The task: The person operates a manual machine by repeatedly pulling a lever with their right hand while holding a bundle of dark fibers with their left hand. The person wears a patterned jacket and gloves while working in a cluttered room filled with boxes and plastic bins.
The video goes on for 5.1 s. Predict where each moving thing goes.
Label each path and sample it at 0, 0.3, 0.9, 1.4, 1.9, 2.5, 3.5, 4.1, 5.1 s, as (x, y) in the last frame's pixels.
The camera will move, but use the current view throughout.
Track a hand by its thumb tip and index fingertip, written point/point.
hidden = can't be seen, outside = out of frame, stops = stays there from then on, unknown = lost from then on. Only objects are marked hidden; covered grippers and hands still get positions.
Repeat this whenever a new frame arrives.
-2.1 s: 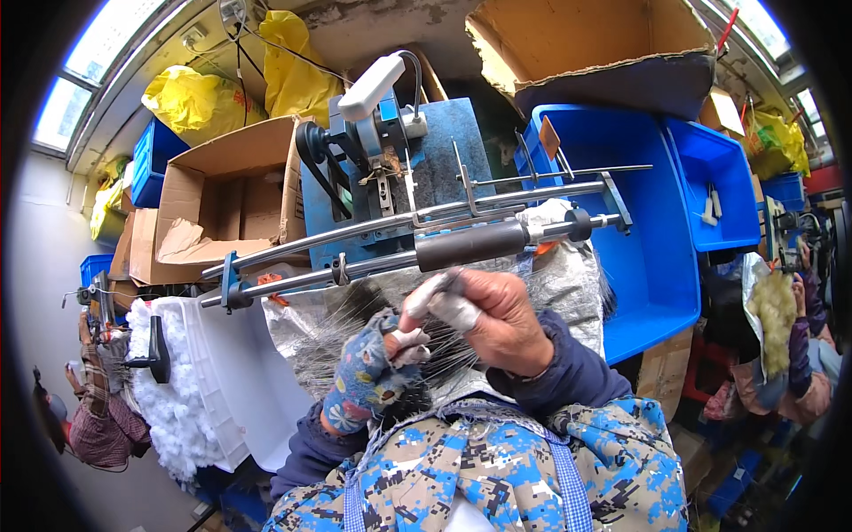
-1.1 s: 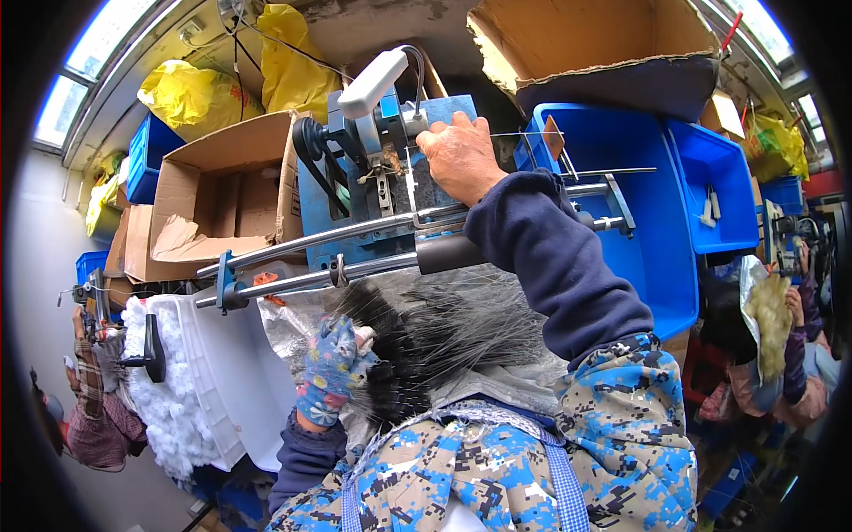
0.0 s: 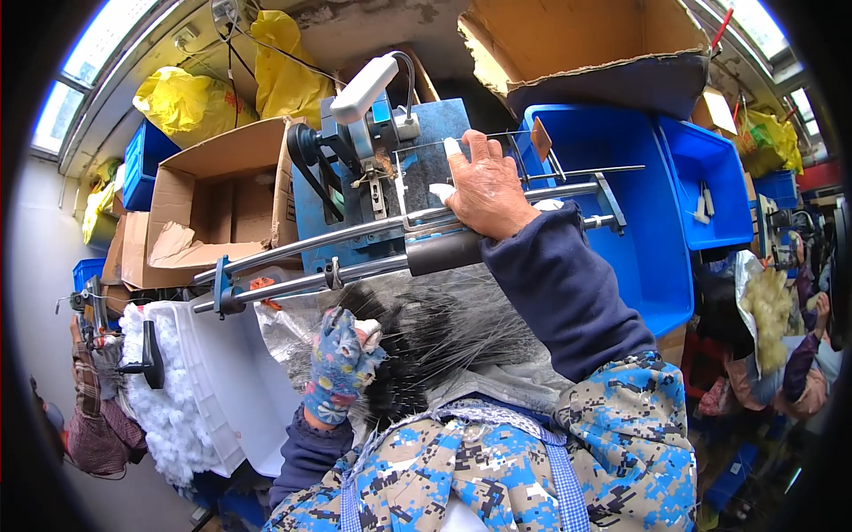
sliding carriage with black cylindrical grip: (461, 249) (390, 264) (460, 251) stops
thin wire brush with dark bristles: (493, 136) (432, 144) hidden hidden hidden hidden hidden hidden hidden
thin wire brush with dark bristles: hidden hidden hidden (410, 337) (505, 145) (487, 137) stops
left hand: (375, 352)/(370, 327) (368, 354)/(362, 331) (360, 338)/(358, 326) (384, 343)/(380, 327) (364, 352)/(359, 332) (359, 352)/(362, 334) (375, 353)/(377, 341) (379, 351)/(382, 340) (384, 354)/(387, 343)
right hand: (440, 194)/(452, 152) (376, 205)/(394, 156) (476, 148)/(472, 130) (432, 331)/(420, 301) (433, 154)/(425, 149) (424, 156)/(420, 153) stops

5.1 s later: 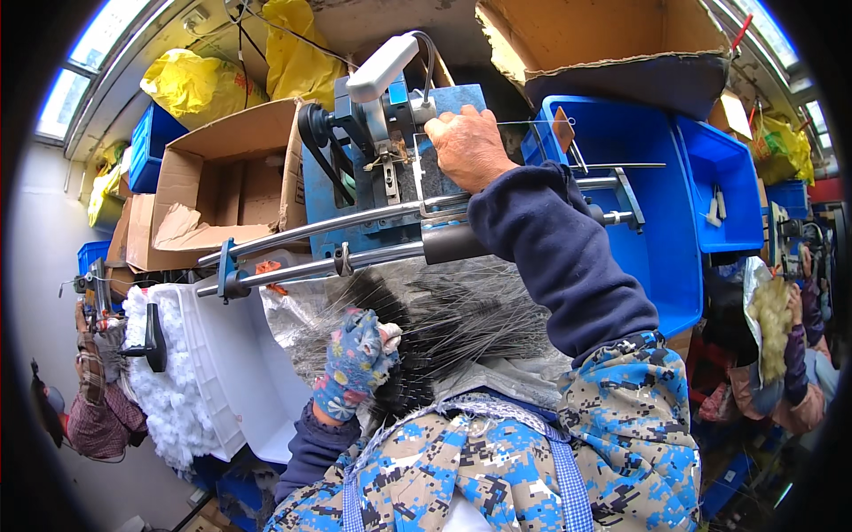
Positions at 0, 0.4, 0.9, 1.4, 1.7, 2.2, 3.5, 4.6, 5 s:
thin wire brush with dark bristles: hidden hidden (464, 291) (467, 288) (466, 286) (429, 298) (565, 109) hidden hidden
left hand: (394, 342)/(397, 331) (394, 343)/(398, 333) (409, 307)/(420, 280) (410, 312)/(420, 287) (412, 308)/(421, 288) (385, 315)/(391, 307) (567, 115)/(561, 104) (310, 337)/(310, 326) (339, 314)/(331, 292)
right hand: (443, 140)/(439, 137) (447, 136)/(442, 132) (451, 140)/(445, 135) (449, 140)/(444, 137) (444, 140)/(439, 138) (461, 167)/(469, 132) (420, 194)/(426, 161) (500, 257)/(492, 243) (477, 174)/(459, 154)

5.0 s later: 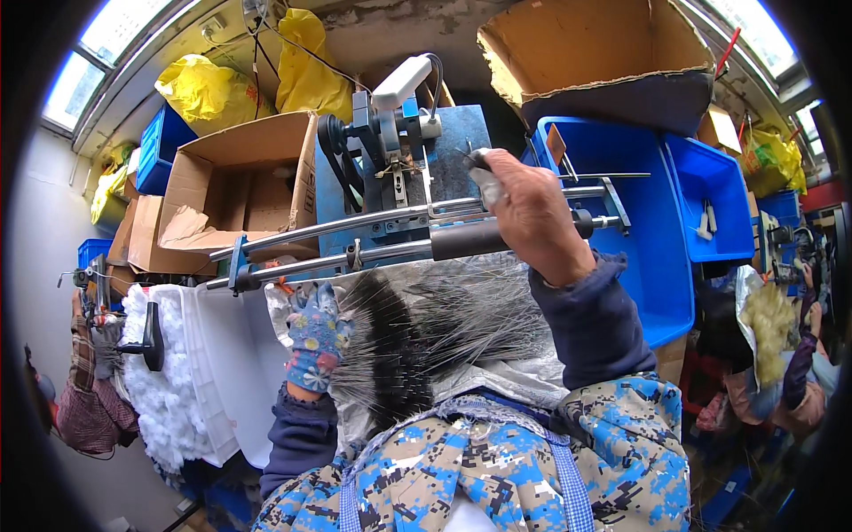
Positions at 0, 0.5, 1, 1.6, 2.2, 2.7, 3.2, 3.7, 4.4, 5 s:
sliding carriage with black cylindrical grip: (485, 238) (485, 238) (485, 238) (485, 238) (460, 242) (447, 246) (481, 243) stops
thin wire brush with dark bristles: (479, 161) (511, 150) (509, 149) (510, 137) (492, 140) (480, 141) (472, 175) hidden hidden hidden
thin wire brush with dark bristles: hidden hidden hidden hidden hidden hidden (281, 289) (511, 167) (508, 147) (507, 141)
left hand: (344, 315)/(338, 293) (342, 321)/(335, 293) (349, 330)/(350, 313) (381, 336)/(387, 321) (373, 333)/(380, 319) (353, 334)/(355, 320) (310, 311)/(305, 302) (353, 314)/(349, 295) (355, 318)/(356, 302) (371, 320)/(375, 296)
right hand: (478, 179)/(462, 162) (452, 156)/(452, 152) (453, 155)/(449, 153) (448, 154)/(444, 151) (439, 191)/(456, 152) (434, 197)/(447, 158) (520, 193)/(517, 195) (495, 191)/(477, 175) (453, 159)/(451, 153) (447, 157)/(445, 154)

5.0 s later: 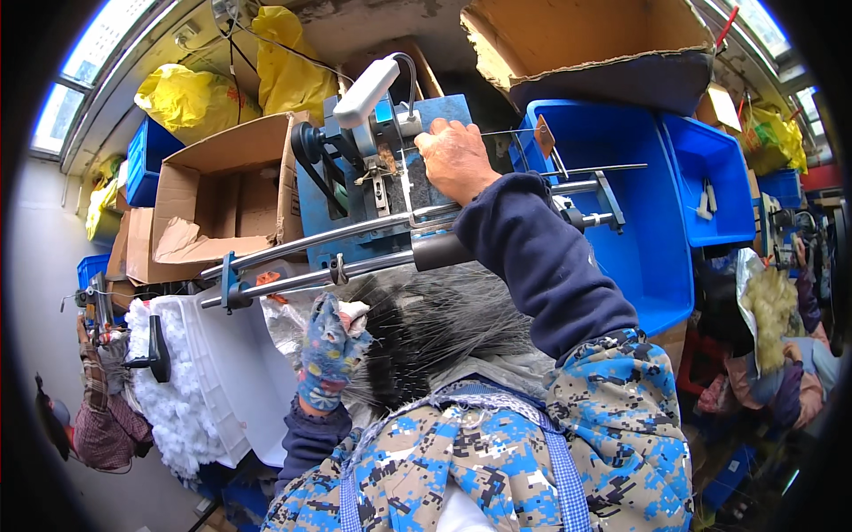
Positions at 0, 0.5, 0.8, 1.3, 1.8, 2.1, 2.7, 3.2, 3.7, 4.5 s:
sliding carriage with black cylindrical grip: (467, 246) (467, 246) (467, 246) (467, 246) (460, 248) (395, 260) (466, 245) stops
thin wire brush with dark bristles: (493, 133) (493, 135) (494, 138) (493, 131) (490, 134) (437, 141) hidden hidden hidden hidden
thin wire brush with dark bristles: hidden hidden hidden hidden hidden hidden hidden (423, 266) (491, 136) (497, 132)
left hand: (362, 327)/(363, 304) (365, 325)/(367, 309) (364, 325)/(368, 310) (370, 326)/(375, 310) (372, 327)/(375, 309) (360, 337)/(361, 316) (360, 324)/(355, 308) (400, 331)/(394, 315) (348, 342)/(338, 309) (347, 340)/(342, 312)
right hand: (429, 153)/(428, 150) (432, 154)/(430, 151) (434, 151)/(432, 149) (425, 150)/(424, 145) (440, 193)/(452, 156) (379, 197)/(398, 164) (486, 149)/(479, 142) (419, 287)/(402, 281) (429, 150)/(426, 146) (433, 157)/(435, 136)

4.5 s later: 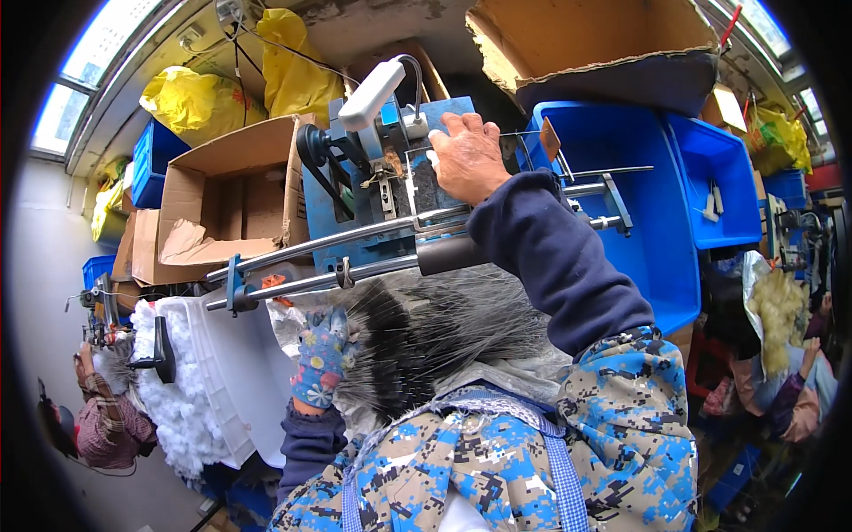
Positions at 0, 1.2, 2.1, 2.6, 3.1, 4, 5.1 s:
sliding carriage with black cylindrical grip: (473, 250) (473, 250) (473, 250) (473, 250) (473, 250) (443, 255) (470, 251)
thin wire brush with dark bristles: hidden hidden (504, 144) (496, 143) (499, 136) (473, 140) hidden
left hand: (352, 345)/(346, 317) (353, 320)/(348, 312) (348, 328)/(336, 297) (348, 331)/(342, 316) (358, 334)/(355, 322) (359, 337)/(358, 324) (340, 321)/(338, 313)
right hand: (436, 161)/(438, 139) (489, 150)/(485, 139) (436, 158)/(430, 155) (433, 157)/(424, 154) (438, 165)/(439, 140) (427, 199)/(438, 160) (544, 241)/(538, 232)

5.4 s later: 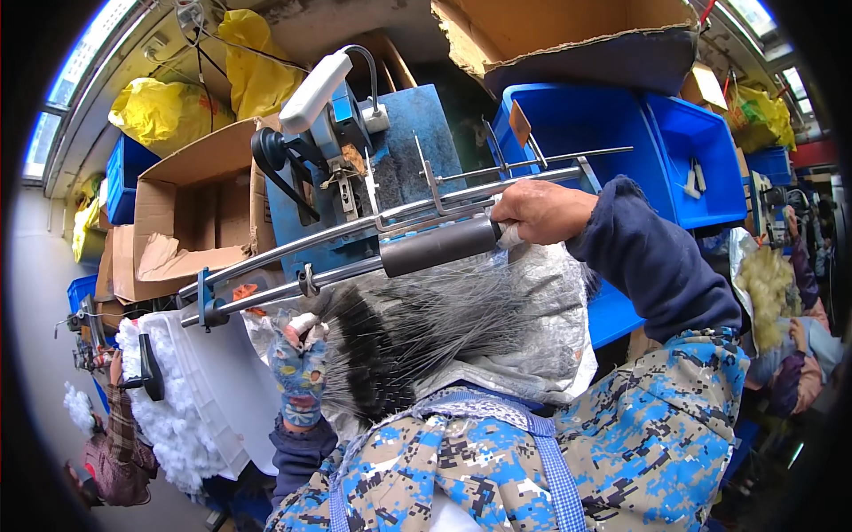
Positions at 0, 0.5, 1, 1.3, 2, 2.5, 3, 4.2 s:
sliding carriage with black cylindrical grip: (439, 247) (435, 248) (434, 247) (434, 247) (434, 247) (434, 247) (434, 247) (374, 262)
thin wire brush with dark bristles: hidden hidden hidden (378, 317) (460, 130) (462, 135) (461, 133) (409, 135)
left hand: (316, 328)/(311, 319) (326, 330)/(322, 319) (335, 337)/(333, 325) (368, 345)/(360, 327) (329, 355)/(319, 328) (317, 350)/(302, 314) (317, 351)/(307, 321) (317, 355)/(317, 333)
right hand: (516, 229)/(508, 227) (516, 234)/(505, 228) (471, 277)/(461, 250) (398, 300)/(376, 296) (392, 153)/(389, 148) (390, 157)/(386, 152) (389, 151)/(381, 150) (356, 205)/(371, 150)

